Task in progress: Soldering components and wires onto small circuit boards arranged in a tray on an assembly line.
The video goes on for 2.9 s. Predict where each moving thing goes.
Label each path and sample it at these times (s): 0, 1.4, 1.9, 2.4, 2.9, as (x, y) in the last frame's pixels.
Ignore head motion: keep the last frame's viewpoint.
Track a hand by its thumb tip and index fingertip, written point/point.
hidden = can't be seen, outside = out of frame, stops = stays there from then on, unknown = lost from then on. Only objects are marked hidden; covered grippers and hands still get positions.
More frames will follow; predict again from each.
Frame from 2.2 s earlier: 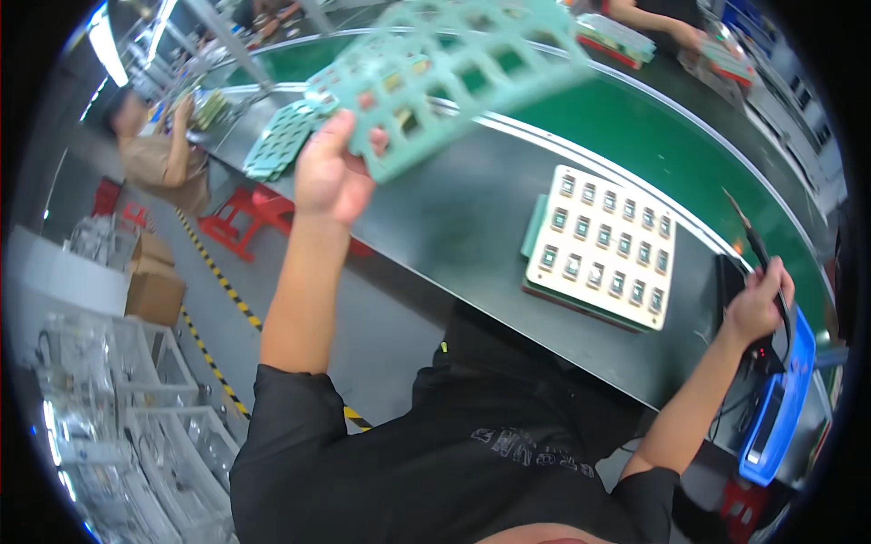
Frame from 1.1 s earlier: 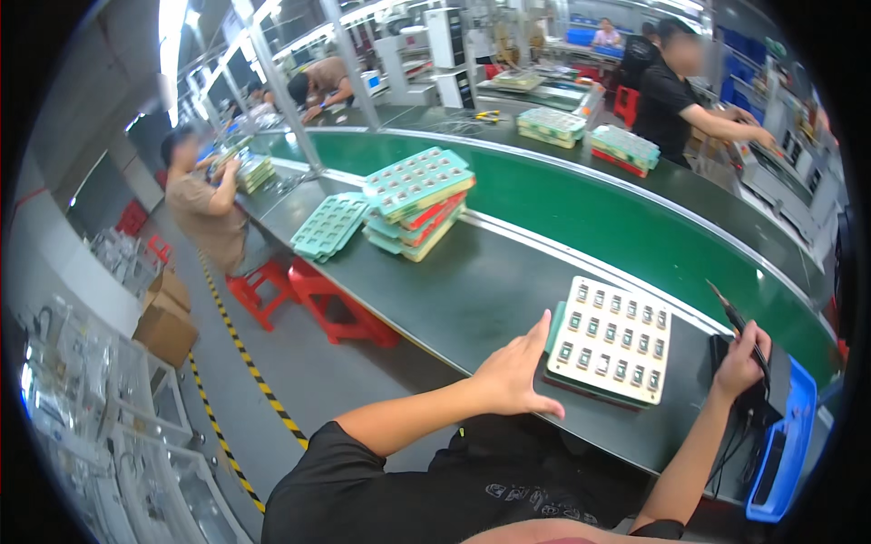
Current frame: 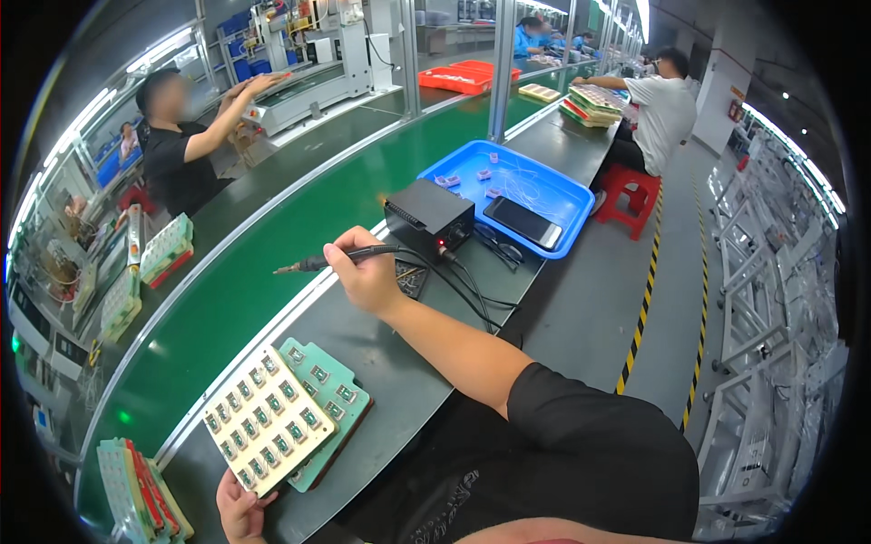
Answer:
black soldering iron: (331, 258) (344, 231) (349, 234) (336, 254) (323, 274)
cream circuit board tray: (267, 418) (205, 321) (210, 335) (218, 355) (218, 355)
green cover plate with windows: (321, 401) (321, 401) (321, 401) (325, 416) (318, 422)
left hand: (251, 495)/(245, 461) (190, 361)/(181, 351) (172, 388)/(171, 376) (233, 410)/(243, 409) (229, 414)/(239, 404)
right hand: (329, 249)/(337, 255) (367, 215)/(370, 220) (360, 220)/(362, 223) (352, 238)/(349, 246) (332, 258)/(328, 264)

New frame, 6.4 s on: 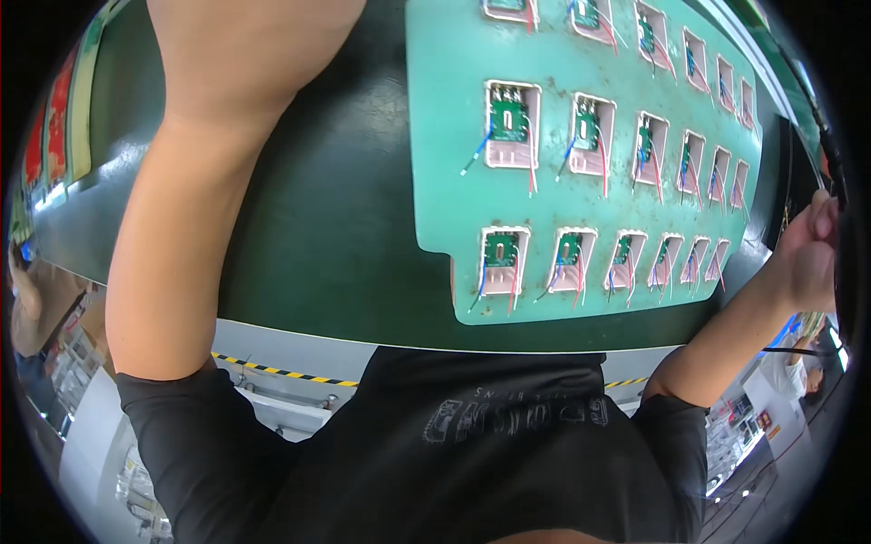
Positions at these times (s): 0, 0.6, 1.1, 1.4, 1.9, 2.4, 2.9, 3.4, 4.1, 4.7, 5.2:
green cover plate with windows: (612, 143) (612, 143) (612, 143) (607, 118) (753, 178) hidden (47, 211) (32, 234) stops
stack of circuit board trays: (54, 122) (54, 122) (54, 122) (54, 122) (54, 122) (54, 122) (54, 122) (54, 122) (54, 122) (54, 122) (101, 61)

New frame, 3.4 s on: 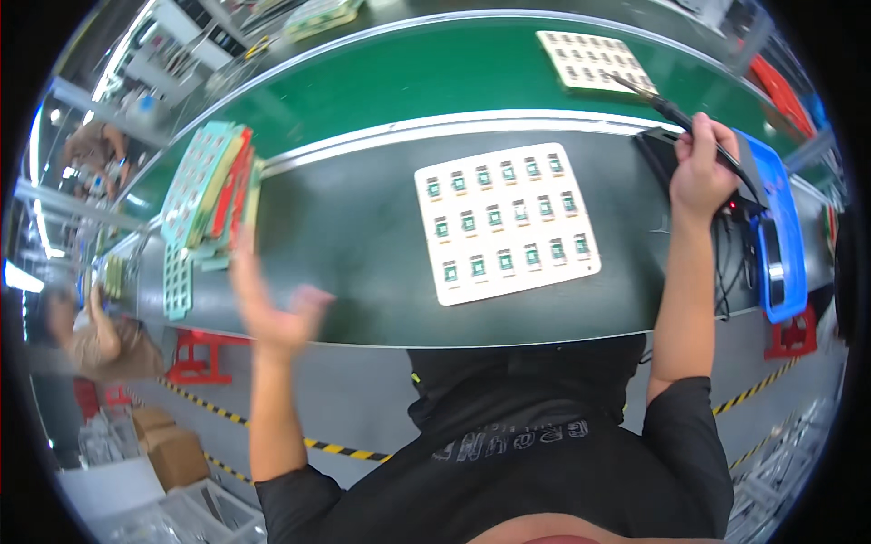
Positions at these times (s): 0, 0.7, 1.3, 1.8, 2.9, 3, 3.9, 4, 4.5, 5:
black soldering iron: (676, 117) (719, 126) (702, 121) (679, 113) (628, 92) (622, 89) (512, 41) (508, 38) (366, 63) (378, 84)
cream circuit board tray with red base: (506, 222) (490, 85) (497, 64) stops
stack of circuit board trays: (220, 194) (220, 194) (220, 194) (224, 205) (244, 201) (243, 201) (324, 214) (321, 214) (306, 213) (307, 211)
green cover plate with windows: (199, 177) (199, 177) (199, 177) (204, 187) (219, 183) (220, 183) (319, 179) (318, 177) (299, 180) (299, 169)
left hand: (323, 288)/(251, 233) (501, 116)/(462, 54) (185, 259)/(169, 256) (156, 231)/(177, 213) (163, 202)/(189, 185) (163, 201)/(190, 184) (207, 129)/(241, 128) (203, 138)/(234, 140) (169, 231)/(201, 216) (179, 217)/(204, 200)
right hand: (702, 116)/(697, 122) (742, 134)/(738, 140) (727, 130)/(722, 131) (713, 126)/(706, 125) (667, 90)/(663, 99) (664, 86)/(660, 96) (539, 29)/(535, 37) (541, 25)/(534, 37) (383, 47)/(379, 56) (380, 72)/(372, 81)

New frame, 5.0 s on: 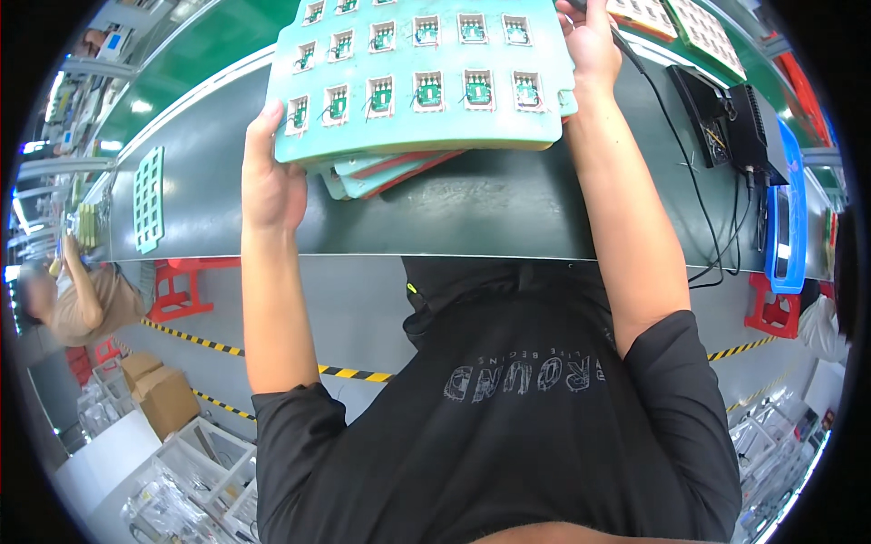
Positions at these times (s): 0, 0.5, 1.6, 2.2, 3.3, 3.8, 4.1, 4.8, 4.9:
black soldering iron: (582, 5) (568, 8) (698, 84) (734, 51) (738, 77) stops
stack of circuit board trays: (422, 109) (402, 109) (553, 132) (556, 137) (556, 126) (566, 121) (566, 124) (580, 150) (578, 153)
green cover plate with windows: (423, 57) (401, 59) (558, 110) (559, 120) (559, 107) (565, 101) (562, 103) (576, 136) (574, 138)
left hand: (264, 105)/(298, 81) (263, 117)/(297, 83) (447, 104)/(446, 72) outside (368, 44)/(464, 19) (446, 20)/(484, 2) (426, 27)/(483, 13) outside outside
right hand: outside outside (729, 105)/(704, 92) (767, 82)/(745, 63) (771, 106)/(751, 85) (773, 107)/(753, 90) (773, 108)/(753, 94) (770, 99)/(745, 102) (770, 98)/(745, 101)

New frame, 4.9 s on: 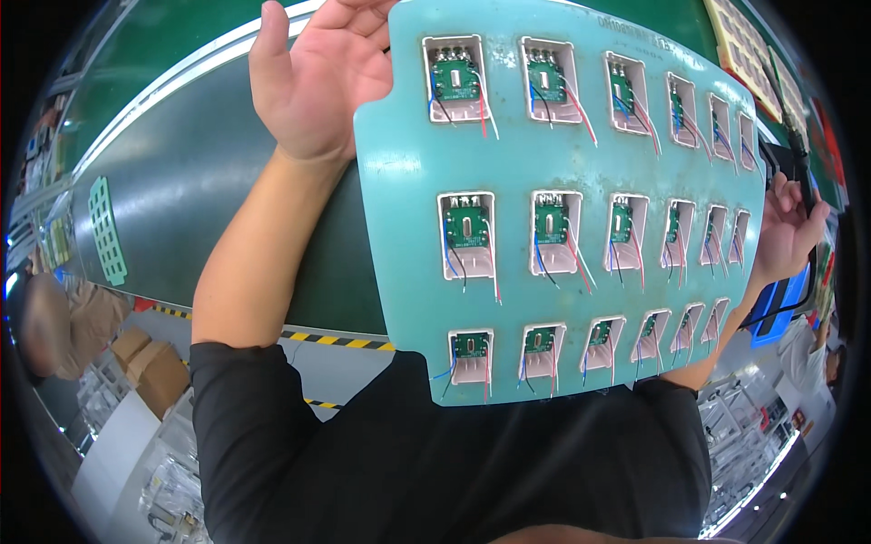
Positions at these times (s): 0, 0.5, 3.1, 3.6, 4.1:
black soldering iron: (799, 160) (795, 160) (724, 391) (733, 395) (753, 421)
stack of circuit board trays: (574, 224) (556, 228) hidden hidden (502, 147)
green cover plate with windows: (574, 204) (548, 206) hidden hidden (497, 107)
left hand: (243, 10)/outside (259, 20)/outside unknown
right hand: (825, 211)/(797, 193) (820, 209)/(809, 197) (722, 488)/(748, 450) (721, 510)/(746, 478) (749, 491)/(759, 467)

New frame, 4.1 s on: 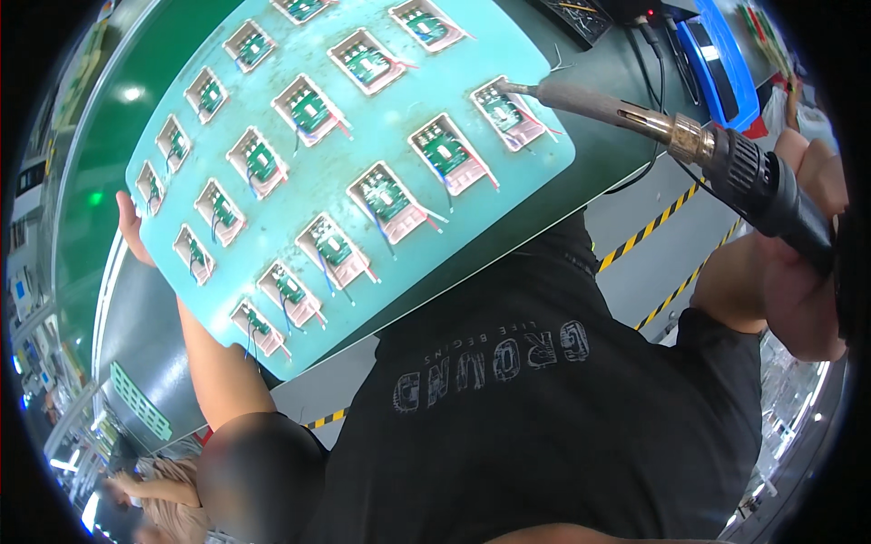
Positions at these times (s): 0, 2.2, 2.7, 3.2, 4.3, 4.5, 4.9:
black soldering iron: (749, 174) hidden hidden hidden (749, 66) (763, 72) (772, 68)
stack of circuit board trays: (320, 156) (333, 162) (361, 130) (330, 166) stops
green cover plate with windows: (313, 129) (323, 133) (348, 106) (258, 193) (283, 150) (249, 147) (267, 134)
left hand: (127, 198)/(168, 148) (124, 196)/(156, 152) (123, 181)/(150, 148) (187, 267)/(212, 293) (154, 287)/(184, 266) (137, 302)/(161, 279) (149, 297)/(173, 277)

